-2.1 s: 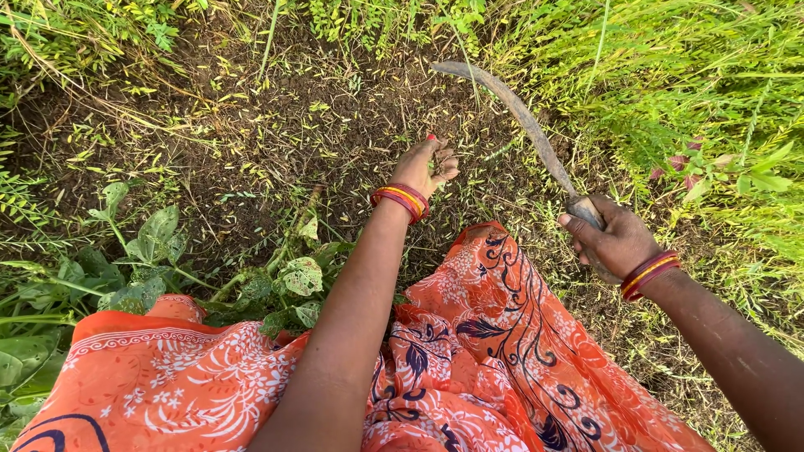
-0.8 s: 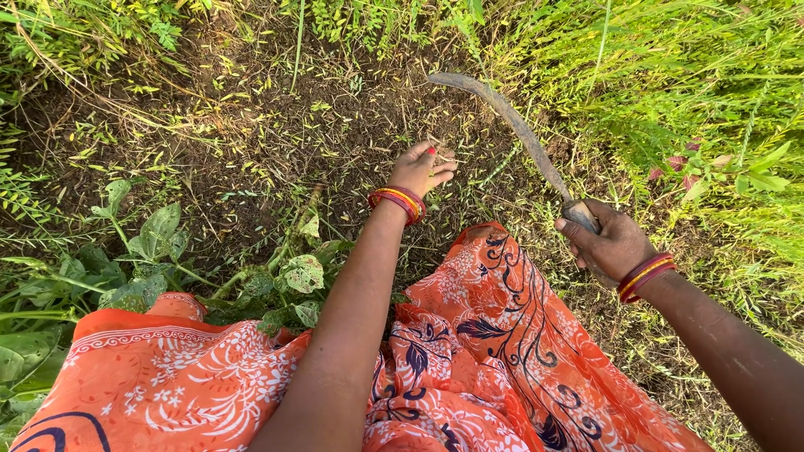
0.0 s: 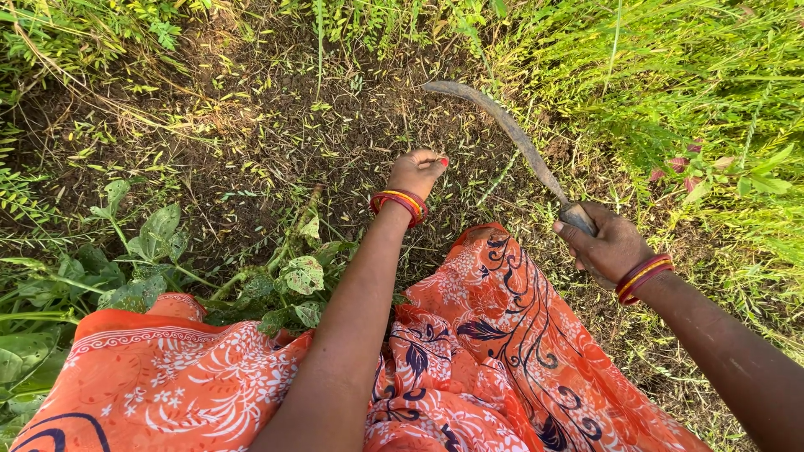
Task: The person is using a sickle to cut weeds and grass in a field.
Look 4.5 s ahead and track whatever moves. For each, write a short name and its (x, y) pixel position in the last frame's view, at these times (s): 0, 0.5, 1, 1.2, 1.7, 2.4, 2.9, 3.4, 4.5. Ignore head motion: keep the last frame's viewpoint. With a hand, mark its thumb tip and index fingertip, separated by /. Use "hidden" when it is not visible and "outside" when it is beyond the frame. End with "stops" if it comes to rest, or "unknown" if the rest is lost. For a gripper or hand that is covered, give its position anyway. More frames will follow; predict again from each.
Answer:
curved sickle: (521, 141) (515, 155) (513, 158) (511, 159) (509, 160) (500, 191) (505, 161) (510, 178) (487, 240)
left hand: (446, 161)/(445, 158) (446, 169)/(443, 160) (448, 163)/(443, 170) (444, 166)/(446, 165) (437, 162)/(449, 163) (434, 162)/(437, 159) (431, 166)/(432, 171) (426, 176)/(426, 181) (305, 190)/(276, 175)
right hand: (553, 227)/(565, 233) (550, 234)/(559, 236) (547, 235)/(556, 237) (548, 235)/(555, 228) (546, 233)/(554, 238) (543, 248)/(549, 231) (546, 234)/(558, 210) (549, 242)/(540, 215) unknown

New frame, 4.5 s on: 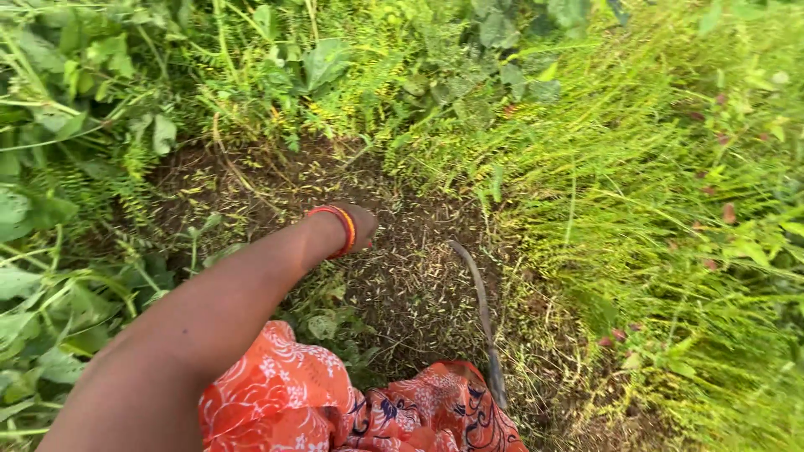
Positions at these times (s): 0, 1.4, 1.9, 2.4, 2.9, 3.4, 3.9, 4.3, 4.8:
curved sickle: (485, 316) (485, 316) (485, 316) (485, 316) (485, 316) (472, 291) (479, 274) (498, 254) (507, 235)
left hand: (371, 249)/(356, 237) (366, 258)/(366, 252) (373, 251)/(371, 244) (367, 238)/(362, 229) (373, 235)/(365, 223) (414, 246)/(421, 229) (411, 238)/(413, 228) (385, 239)/(388, 229) (424, 223)/(425, 214)

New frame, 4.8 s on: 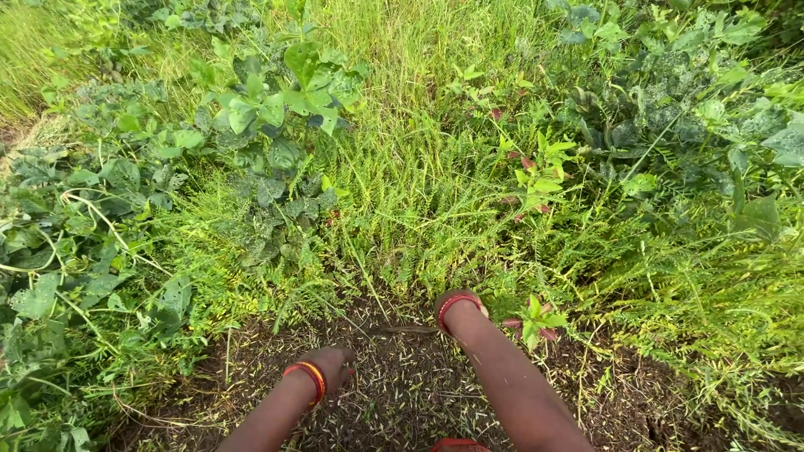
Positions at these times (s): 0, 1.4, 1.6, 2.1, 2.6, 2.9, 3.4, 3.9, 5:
curved sickle: (421, 329) (436, 315) (407, 319) (393, 322) (403, 326) (397, 329) (380, 333) (384, 337) (389, 332)
leafy vine with pale stem: (75, 311) (75, 311) (75, 311) (75, 311) (75, 311) (73, 351) (85, 330) (16, 366) (22, 363)
left hand: (350, 371)/(353, 362) (273, 300)/(278, 308) (284, 304)/(288, 306) (271, 299)/(273, 300) (178, 357)/(154, 350) (191, 345)/(183, 350) (209, 297)/(218, 297) (136, 324)/(125, 316) (284, 335)/(287, 328)
right hand: (450, 327)/(452, 321) (435, 281)/(450, 267) (403, 290)/(422, 269) (388, 289)/(411, 266) (397, 292)/(420, 267) (393, 296)/(416, 276) (377, 301)/(396, 289) (381, 302)/(404, 282) (399, 301)/(414, 296)

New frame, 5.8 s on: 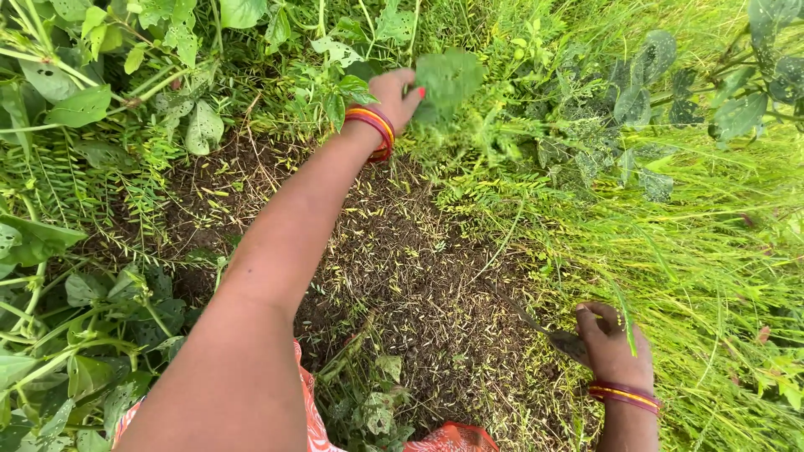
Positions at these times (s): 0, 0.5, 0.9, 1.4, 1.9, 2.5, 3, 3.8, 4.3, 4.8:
curved sickle: (554, 336) (562, 345) (552, 356) (563, 363) (558, 361) (557, 375) (515, 376) (515, 364) (531, 343) (546, 350)
leafy vine with pale stem: (322, 19) (322, 19) (322, 19) (322, 19) (322, 19) (214, 35) hidden hidden hidden hidden
vine with broad dark green leaves: (442, 78) (170, 55) outside hidden hidden hidden hidden hidden hidden hidden
right hand: (582, 311)/(584, 310) (585, 318)/(588, 314) (576, 315)/(593, 311) (588, 320)/(600, 315) (585, 338)/(592, 333) (584, 354)/(587, 350) (518, 426)/(522, 415) outside/(559, 411) (570, 436)/(588, 388) outside/(626, 404)

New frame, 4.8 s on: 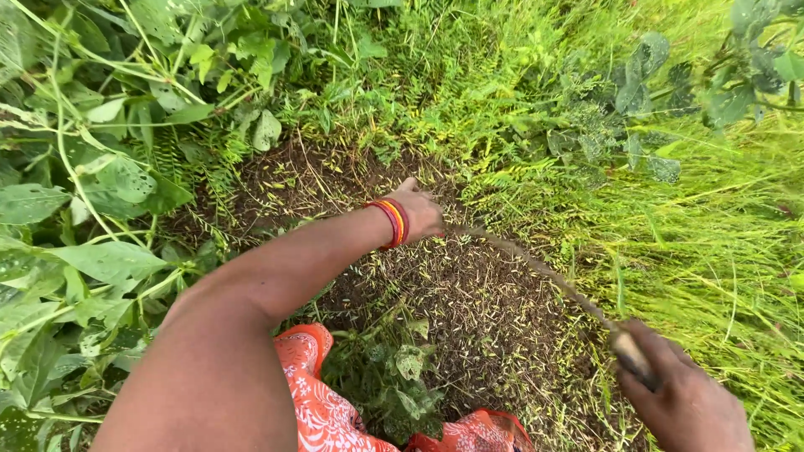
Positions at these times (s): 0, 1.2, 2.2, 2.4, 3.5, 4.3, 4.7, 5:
curved sickle: (568, 289) (524, 278) (452, 239) (437, 231) (456, 261) (418, 168) (412, 171) (413, 183)
bunch of green weeds: (402, 113) (402, 113) (402, 113) (402, 113) (377, 126) (399, 122) (403, 120) (394, 121)
left hand: (423, 238)/(413, 234) (401, 247)/(411, 245) (363, 197)/(344, 198) (371, 191)/(349, 197) (378, 164)/(374, 167) (424, 158)/(405, 154) (419, 151)/(410, 157) (407, 145)/(407, 154)
right hand: (631, 374)/(646, 332) (557, 367)/(573, 332) (461, 315)/(474, 280) (441, 293)/(455, 262) (458, 323)/(462, 305) (415, 203)/(426, 175) (406, 205)/(418, 179) (408, 228)/(420, 204)

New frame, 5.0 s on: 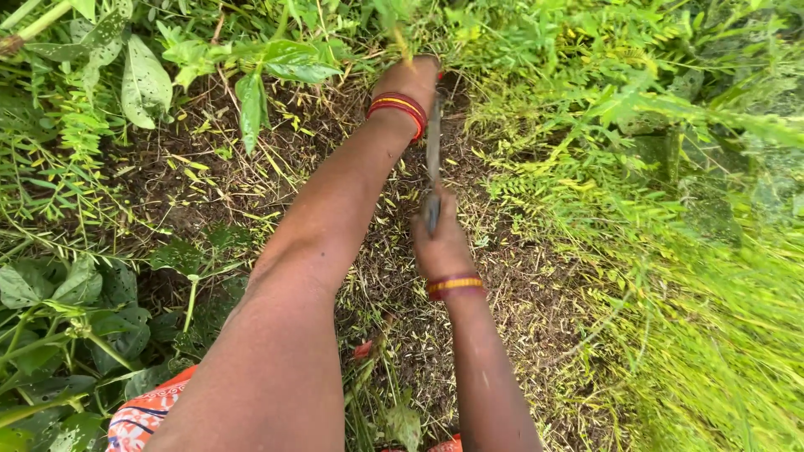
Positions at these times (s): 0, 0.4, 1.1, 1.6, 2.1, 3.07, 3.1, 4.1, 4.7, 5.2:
curved sickle: (433, 151) (453, 220) (443, 277) (451, 150) (431, 149) (477, 219) (471, 209) (437, 103) (430, 121) (473, 101)
bunch of green weeds: (415, 35) (433, 39) (393, 25) (384, 26) (389, 40) (329, 12) (325, 10) (385, 26) (346, 26) (340, 36)
left hand: (427, 78)/(425, 92) (414, 104)/(418, 99) (397, 74)/(379, 83) (390, 80)/(380, 78) (428, 75)/(401, 74) (374, 13)/(357, 49) (377, 10)/(360, 46) (424, 43)/(408, 63) (400, 18)/(389, 47) (383, 50)/(375, 40)
right hand: (418, 221)/(438, 182) (433, 311)/(456, 270) (443, 375)/(454, 336) (429, 236)/(456, 196) (418, 235)/(441, 187) (454, 321)/(468, 285) (450, 311)/(463, 277) (419, 188)/(447, 137) (411, 224)/(441, 172) (443, 203)/(476, 159)

